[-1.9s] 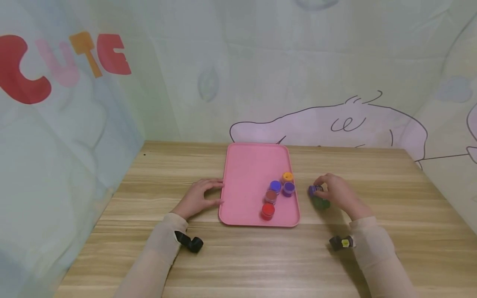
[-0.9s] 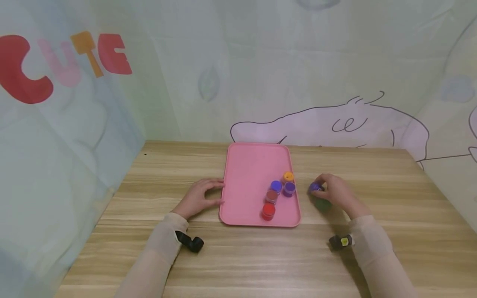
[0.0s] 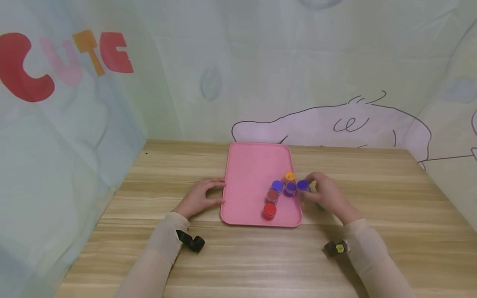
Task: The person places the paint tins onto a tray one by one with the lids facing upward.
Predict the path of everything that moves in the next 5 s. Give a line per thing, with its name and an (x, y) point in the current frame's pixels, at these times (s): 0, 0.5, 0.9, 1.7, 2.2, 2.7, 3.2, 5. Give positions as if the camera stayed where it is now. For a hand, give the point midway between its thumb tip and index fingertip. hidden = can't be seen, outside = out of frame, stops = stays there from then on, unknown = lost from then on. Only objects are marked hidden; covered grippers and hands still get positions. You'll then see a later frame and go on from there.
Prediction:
dark blue paint tin: (303, 186) (299, 191) (296, 194) (292, 198) stops
right hand: (293, 187) (289, 192) (286, 195) (282, 199) (282, 199) (284, 198) (290, 198) (309, 203)

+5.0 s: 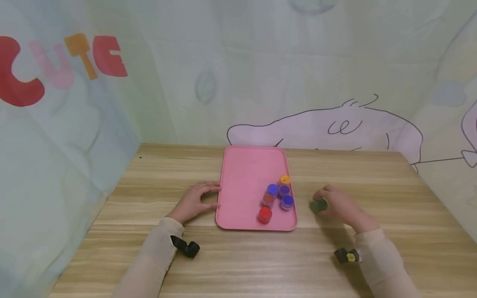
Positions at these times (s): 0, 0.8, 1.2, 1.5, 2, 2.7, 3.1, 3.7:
green paint tin: (319, 205) (316, 202) (312, 201) (308, 202) (302, 205) (295, 212) (292, 215) hidden
right hand: (305, 206) (304, 202) (301, 201) (296, 203) (291, 207) (284, 215) (282, 218) unknown

